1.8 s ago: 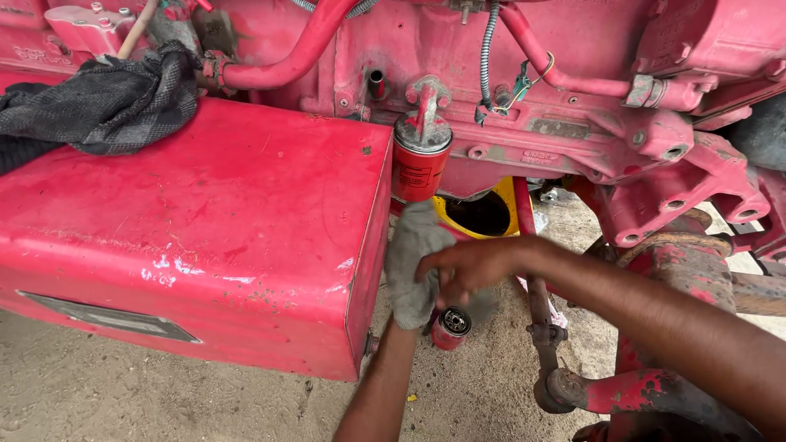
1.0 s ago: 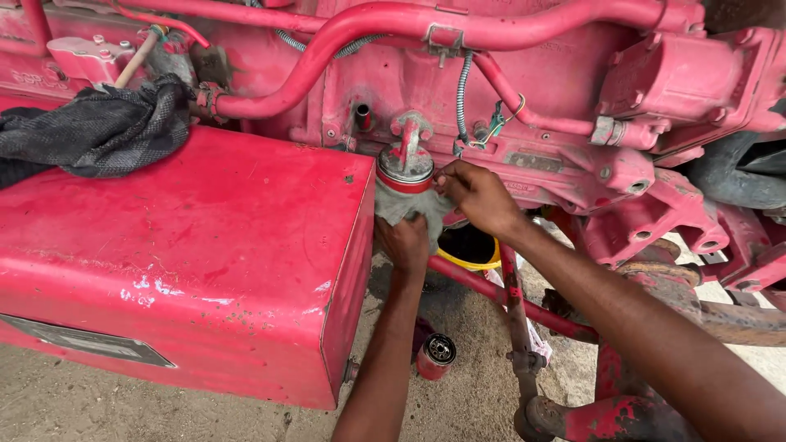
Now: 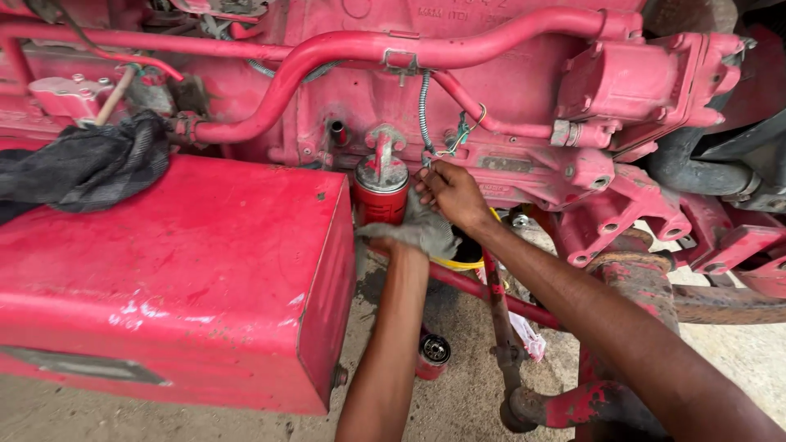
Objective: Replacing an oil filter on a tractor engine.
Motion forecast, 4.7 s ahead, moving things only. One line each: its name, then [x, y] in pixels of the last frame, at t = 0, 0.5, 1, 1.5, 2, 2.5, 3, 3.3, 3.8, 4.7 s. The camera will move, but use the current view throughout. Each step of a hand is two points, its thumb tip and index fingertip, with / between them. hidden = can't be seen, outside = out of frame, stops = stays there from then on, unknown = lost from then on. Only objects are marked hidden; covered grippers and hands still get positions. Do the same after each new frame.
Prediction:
grey-green rag: [418, 231] [362, 122] hidden hidden hidden hidden hidden hidden hidden hidden
left hand: [354, 215]/[406, 188] [309, 85]/[367, 69] unknown
right hand: [425, 174]/[419, 184] [450, 249]/[444, 247] unknown

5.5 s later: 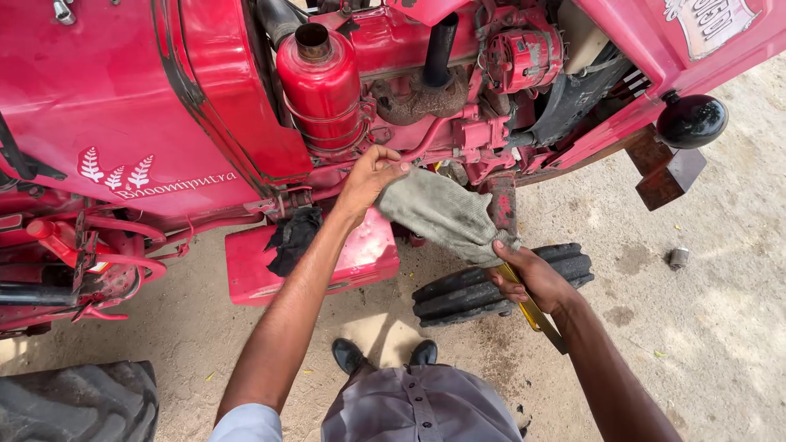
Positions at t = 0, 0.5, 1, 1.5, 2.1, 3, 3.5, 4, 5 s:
grey-green rag: [445, 214] [435, 214] [432, 223] [408, 216] [407, 203] [405, 206] [408, 211] [408, 212] [402, 204]
yellow-handled filter strap wrench: [511, 275] [487, 266] [477, 236] [443, 227] [428, 220] stops
left hand: [405, 170]/[397, 165] [416, 261]/[427, 261] [410, 225]/[420, 216] [396, 218]/[401, 208] [390, 206]/[394, 194] [398, 213]/[403, 203] [416, 212]/[418, 210] [414, 215]/[417, 212] [388, 205]/[386, 196]
right hand: [497, 243]/[500, 273] [474, 231]/[475, 257] [459, 219]/[463, 233] [421, 221]/[428, 223] [424, 212]/[420, 213] [421, 213]/[417, 211] [425, 210]/[421, 214] [424, 213]/[419, 204] [421, 216]/[417, 208]

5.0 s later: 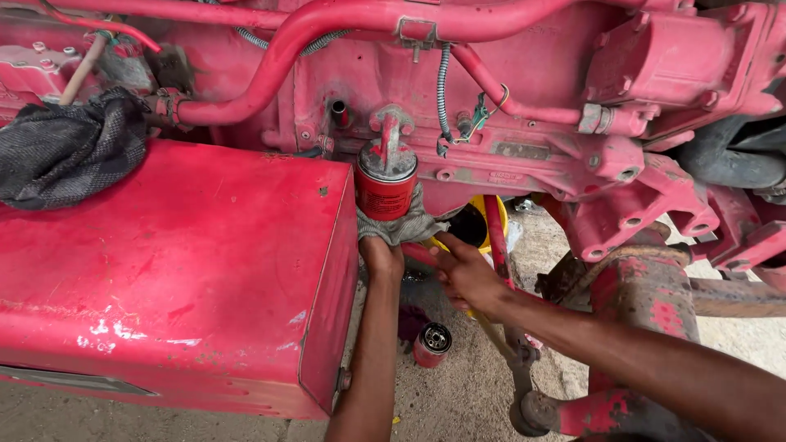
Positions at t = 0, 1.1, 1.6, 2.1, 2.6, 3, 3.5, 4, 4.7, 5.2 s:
yellow-handled filter strap wrench: [445, 252] [453, 248] [454, 262] [437, 264] [447, 240] [426, 248] [437, 238] [436, 240] [434, 244] [424, 249]
left hand: [365, 215]/[370, 197] [413, 230]/[427, 228] [421, 235]/[429, 239] [411, 243]/[434, 239] [365, 221]/[376, 198] [363, 208]/[373, 189] [354, 204]/[369, 186] [355, 209]/[370, 191] [355, 210]/[367, 192] [346, 207]/[364, 187]
right hand: [433, 247]/[432, 232] [447, 230]/[439, 235] [458, 253]/[445, 264] [441, 246]/[433, 234] [450, 249]/[444, 221] [421, 262]/[427, 238] [428, 258]/[421, 235] [446, 243]/[442, 225] [435, 254]/[428, 234] [429, 253]/[427, 234]

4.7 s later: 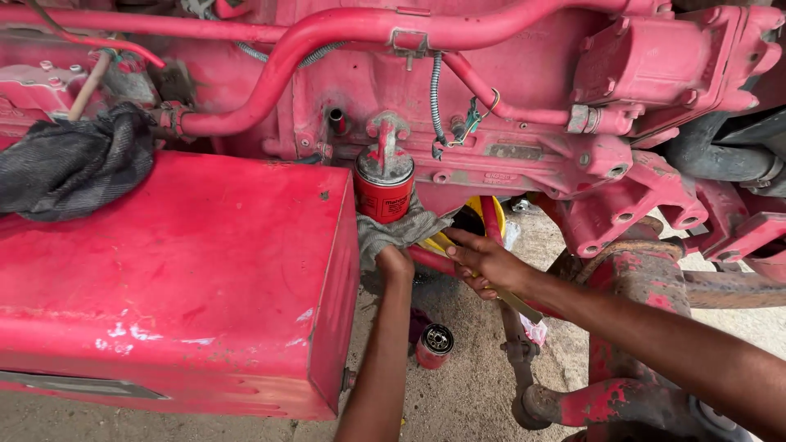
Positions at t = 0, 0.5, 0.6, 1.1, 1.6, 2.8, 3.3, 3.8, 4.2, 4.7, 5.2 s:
yellow-handled filter strap wrench: [445, 243] [435, 248] [450, 240] [427, 258] [420, 258] [434, 248] [432, 263] [440, 257] [440, 255] [443, 253] [453, 257]
right hand: [446, 253]/[438, 233] [441, 252]/[437, 233] [452, 249]/[448, 230] [427, 263]/[422, 250] [420, 264]/[421, 247] [427, 264]/[419, 248] [431, 266]/[425, 248] [441, 263]/[431, 243] stops

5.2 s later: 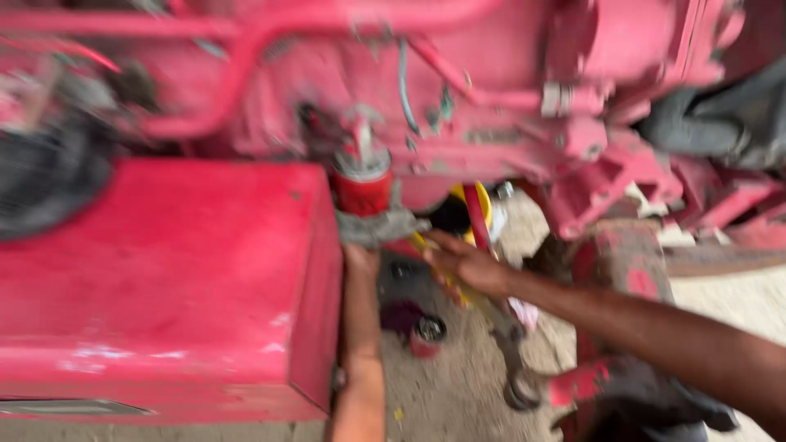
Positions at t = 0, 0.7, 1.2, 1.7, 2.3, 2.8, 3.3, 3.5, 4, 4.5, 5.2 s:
grey-green rag: [378, 226] [380, 283] hidden hidden hidden hidden hidden hidden hidden hidden hidden
yellow-handled filter strap wrench: [427, 248] [467, 271] hidden hidden hidden hidden hidden hidden hidden hidden hidden
left hand: [338, 202]/[345, 180] [367, 295]/[371, 281] unknown
right hand: [417, 251]/[408, 238] [482, 313]/[492, 310] unknown

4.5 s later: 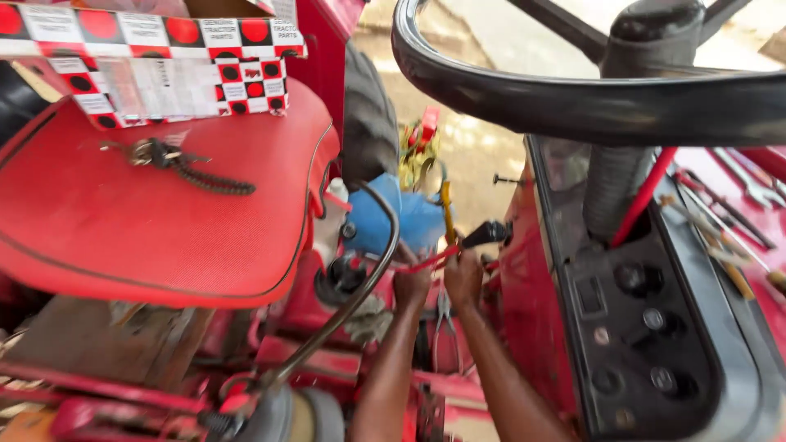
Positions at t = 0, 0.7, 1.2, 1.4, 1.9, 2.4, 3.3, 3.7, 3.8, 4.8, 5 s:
grey-green rag: [368, 322] [368, 322] [368, 322] [368, 322] [387, 313] [638, 410] outside outside outside outside hidden
yellow-handled filter strap wrench: [447, 211] [378, 250] [389, 254] [400, 253] [400, 253] hidden hidden hidden hidden hidden hidden
blue plastic bag: [395, 219] [368, 231] [383, 234] [384, 234] [399, 245] stops
left hand: [430, 252]/[408, 247] [364, 249]/[367, 256] [378, 251]/[381, 256] [380, 251]/[381, 256] [401, 290]/[392, 272] [531, 387]/[519, 361] outside/[371, 439] outside outside outside outside
right hand: [455, 245]/[458, 243] [412, 259]/[407, 250] [411, 232]/[407, 244] [420, 232]/[421, 235] [448, 252]/[440, 245] [532, 364]/[498, 352] outside/[413, 428] [380, 405]/[392, 390] [378, 404]/[391, 390] outside outside

